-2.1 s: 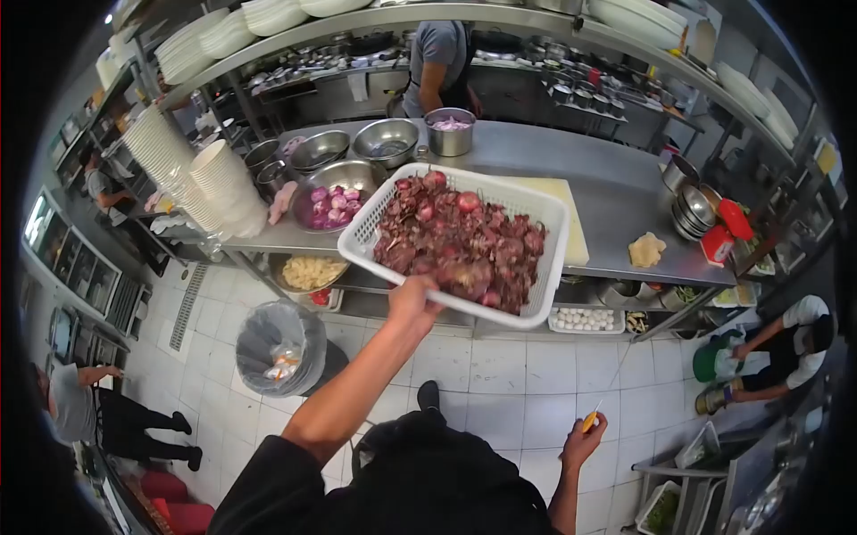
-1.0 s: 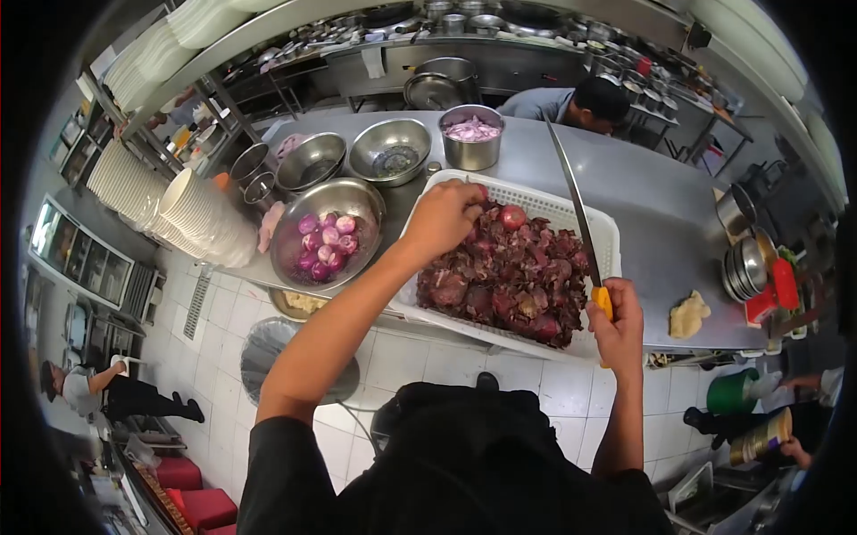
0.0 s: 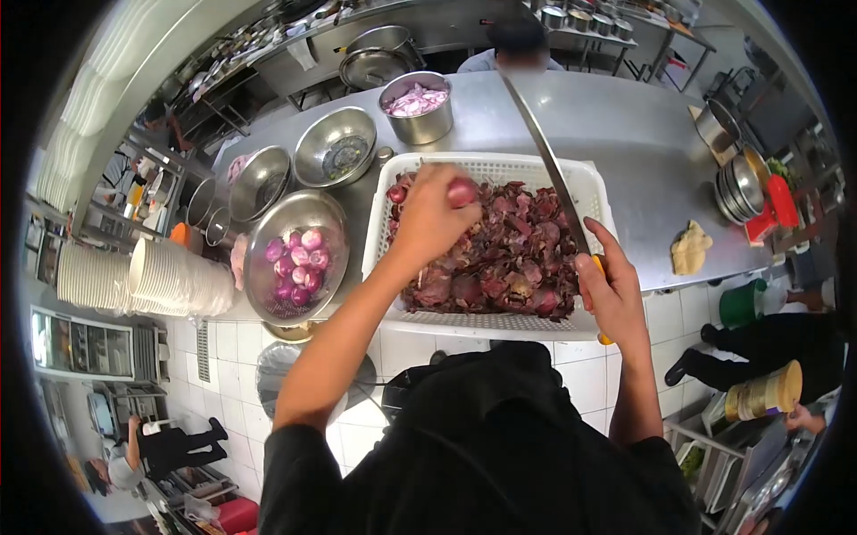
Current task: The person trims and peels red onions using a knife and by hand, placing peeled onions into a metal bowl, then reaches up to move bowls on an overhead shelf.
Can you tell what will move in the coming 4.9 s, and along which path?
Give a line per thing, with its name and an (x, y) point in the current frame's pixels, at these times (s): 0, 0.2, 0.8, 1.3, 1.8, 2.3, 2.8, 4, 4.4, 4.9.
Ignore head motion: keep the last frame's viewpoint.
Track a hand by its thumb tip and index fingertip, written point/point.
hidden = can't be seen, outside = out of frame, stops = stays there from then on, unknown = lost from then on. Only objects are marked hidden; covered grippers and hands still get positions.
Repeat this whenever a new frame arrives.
long knife with yellow handle: (565, 201) (521, 200) (415, 266) (420, 281) (409, 281) (399, 267) (417, 229) (514, 243) (436, 263) (430, 259)
red onion: (459, 193) (426, 231) (456, 255) (462, 269) (452, 266) (446, 258) (448, 262) (441, 265) (443, 270) (447, 279)
left hand: (468, 202)/(463, 175) (447, 223)/(440, 218) (433, 253)/(453, 244) (440, 264)/(457, 253) (428, 273)/(443, 254) (419, 269)/(435, 248) (443, 266)/(445, 244) (426, 259)/(434, 241) (446, 275)/(445, 243) (462, 283)/(459, 256)
right hand: (580, 260)/(586, 228) (554, 273)/(562, 232) (469, 316)/(488, 257) (479, 326)/(492, 261) (465, 330)/(481, 260) (452, 320)/(469, 251) (466, 287)/(475, 245) (524, 246)/(520, 239) (486, 316)/(497, 267) (475, 309)/(487, 253)

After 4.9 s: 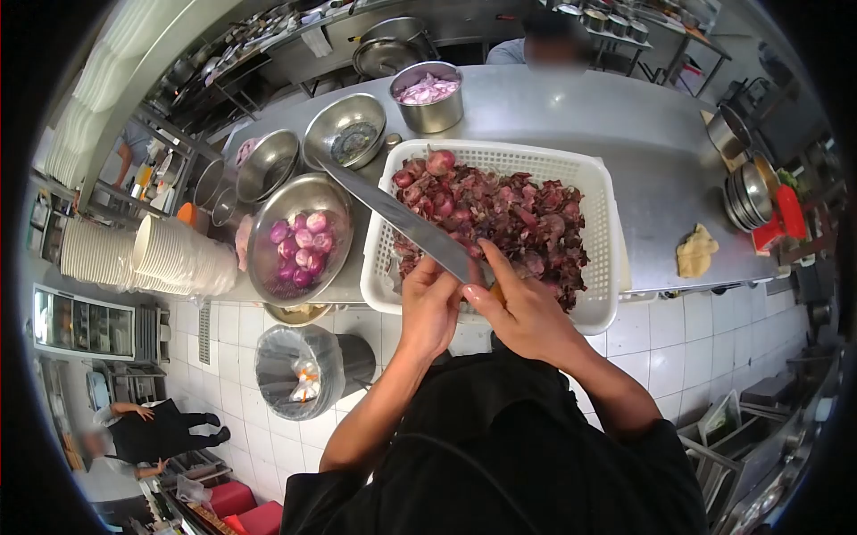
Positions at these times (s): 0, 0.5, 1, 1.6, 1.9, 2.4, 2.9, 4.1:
long knife with yellow handle: (431, 241) (428, 223) (459, 231) (491, 216) (502, 220) (481, 196) (483, 206) (422, 254)
red onion: (449, 265) (447, 262) (449, 261) (443, 256) (440, 248) (460, 230) (450, 249) (460, 257)
left hand: (462, 267)/(460, 241) (448, 269)/(447, 235) (448, 266)/(447, 237) (432, 259)/(436, 229) (439, 252)/(434, 222) (477, 238)/(455, 207) (452, 257)/(441, 227) (472, 275)/(470, 256)
right hand: (473, 293)/(489, 238) (466, 272)/(473, 249) (484, 250)/(476, 266) (508, 222)/(500, 240) (514, 224)/(506, 237) (526, 214)/(528, 287) (514, 226)/(517, 276) (482, 310)/(488, 248)

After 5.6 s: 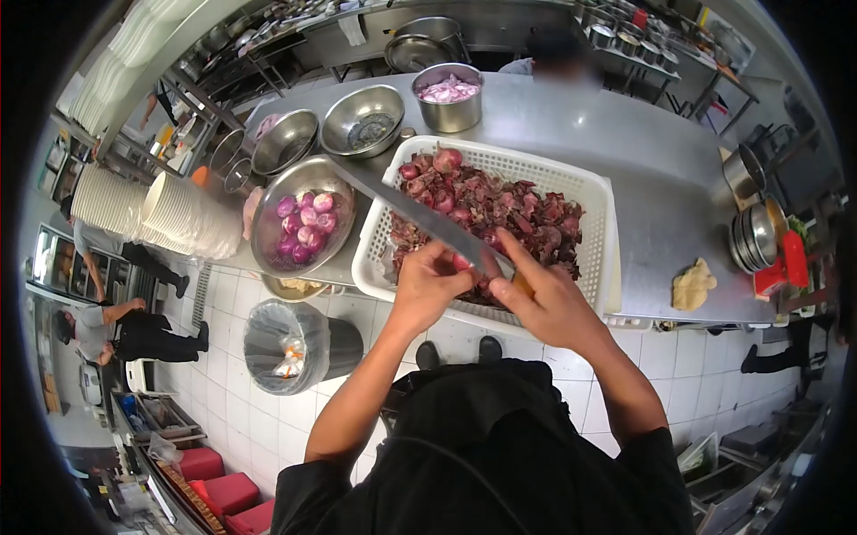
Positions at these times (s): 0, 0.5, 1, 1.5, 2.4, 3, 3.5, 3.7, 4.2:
long knife with yellow handle: (445, 233) (438, 247) (446, 227) (434, 238) (429, 232) (474, 222) (495, 218) (485, 211) (435, 230)
red onion: (465, 259) (476, 255) (471, 261) (470, 248) (468, 248) (466, 261) (461, 244) (461, 239) (472, 239)
left hand: (474, 279)/(472, 254) (480, 282)/(480, 249) (478, 279)/(479, 251) (476, 276)/(476, 249) (473, 274)/(473, 245) (468, 285)/(471, 242) (460, 263)/(450, 224) (462, 253)/(452, 220) (472, 257)/(460, 228)
right hand: (498, 285)/(507, 233) (497, 301)/(503, 246) (507, 287)/(516, 238) (493, 299)/(500, 249) (491, 293)/(498, 245) (511, 252)/(510, 286) (521, 242)/(509, 238) (515, 253)/(508, 233) (495, 294)/(508, 230)

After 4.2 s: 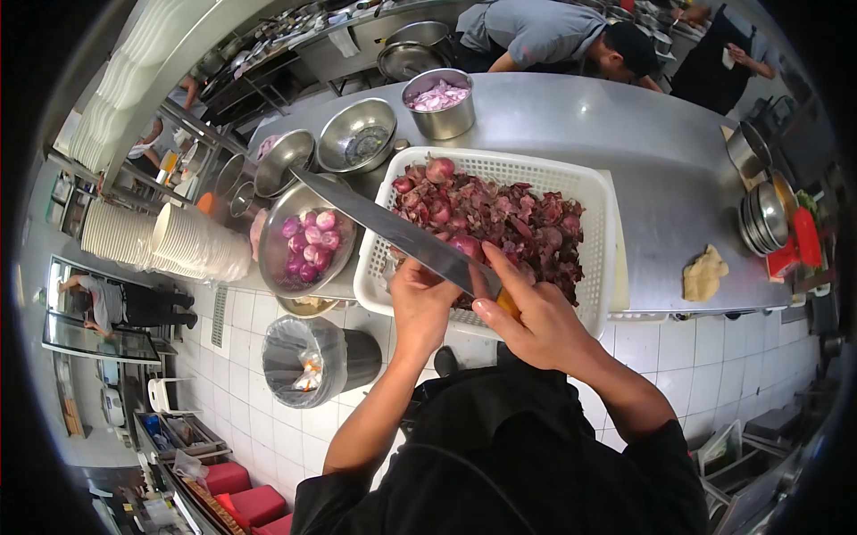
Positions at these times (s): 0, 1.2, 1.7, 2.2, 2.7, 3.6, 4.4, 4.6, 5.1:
long knife with yellow handle: (420, 247) (490, 235) (455, 235) (424, 256) (469, 241) (429, 253) (502, 241) (496, 236) (436, 252)
red onion: (462, 251) (461, 269) (459, 263) (465, 261) (462, 268) (472, 262) (461, 270) (457, 266) (475, 262)
left hand: (464, 269)/(450, 241) (467, 284)/(452, 252) (471, 280)/(460, 244) (475, 286)/(469, 254) (468, 287)/(460, 249) (476, 293)/(472, 257) (465, 293)/(452, 250) (462, 285)/(451, 245) (475, 283)/(469, 261)
right hand: (485, 307)/(495, 241) (510, 256)/(507, 242) (503, 288)/(504, 243) (493, 310)/(494, 248) (503, 269)/(494, 287) (502, 313)/(503, 253) (527, 261)/(513, 271) (523, 263)/(508, 257) (495, 317)/(507, 259)

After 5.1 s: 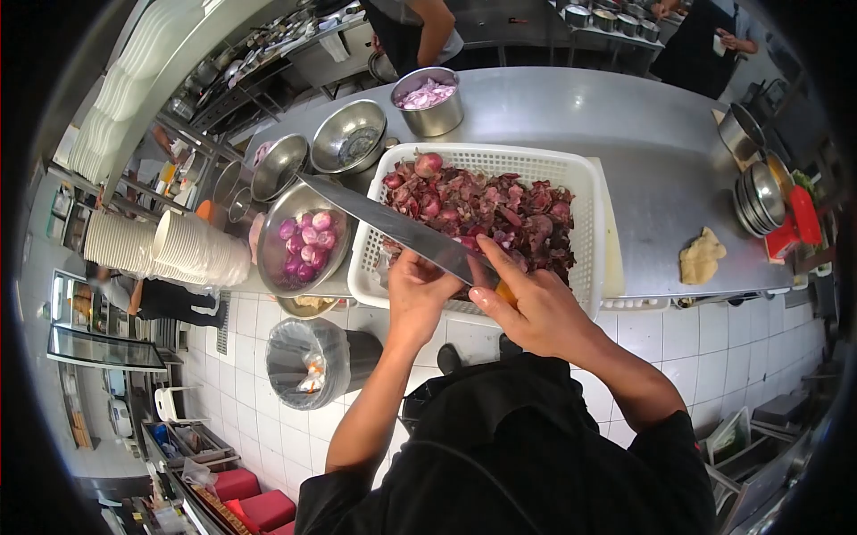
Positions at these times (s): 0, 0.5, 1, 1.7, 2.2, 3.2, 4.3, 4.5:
long knife with yellow handle: (420, 239) (457, 228) (412, 247) (410, 242) (479, 219) (427, 228) (489, 220) (499, 223)
left hand: (462, 269)/(455, 249) (466, 281)/(454, 249) (458, 273)/(442, 241) (459, 266)/(450, 251) (462, 271)/(443, 237) (470, 265)/(463, 240) (455, 260)/(440, 224) (455, 257)/(443, 223)
right hand: (480, 300)/(491, 244) (492, 265)/(494, 239) (478, 309)/(489, 250) (472, 298)/(479, 240) (496, 236)/(494, 229) (485, 286)/(490, 231) (507, 233)/(495, 238) (505, 232)/(503, 228)

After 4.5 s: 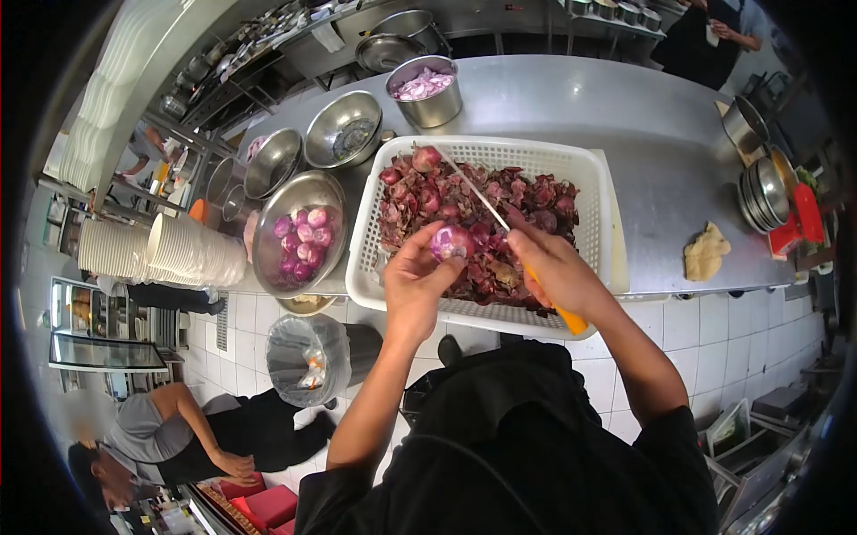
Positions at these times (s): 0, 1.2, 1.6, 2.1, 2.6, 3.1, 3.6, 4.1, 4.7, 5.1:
long knife with yellow handle: (503, 223) (480, 222) (480, 221) (415, 237) (421, 233) (500, 224) (447, 223) (419, 221) stops
red onion: (451, 243) (462, 257) (455, 252) (462, 244) (453, 252) (446, 248) (453, 248) (459, 241) (462, 242) (457, 250)
left hand: (458, 259)/(444, 224) (469, 277)/(449, 242) (461, 271)/(441, 236) (463, 272)/(452, 233) (464, 277)/(452, 235) (449, 269)/(431, 230) (466, 258)/(447, 233) (473, 255)/(450, 229) (469, 259)/(451, 230) (466, 266)/(447, 232)
right hand: (511, 234)/(508, 227) (499, 244)/(493, 224) (504, 249)/(500, 226) (485, 298)/(491, 238) (489, 289)/(485, 238) (515, 232)/(504, 240) (490, 275)/(500, 231) (482, 284)/(489, 232) (486, 286)/(497, 226) (479, 281)/(483, 233)

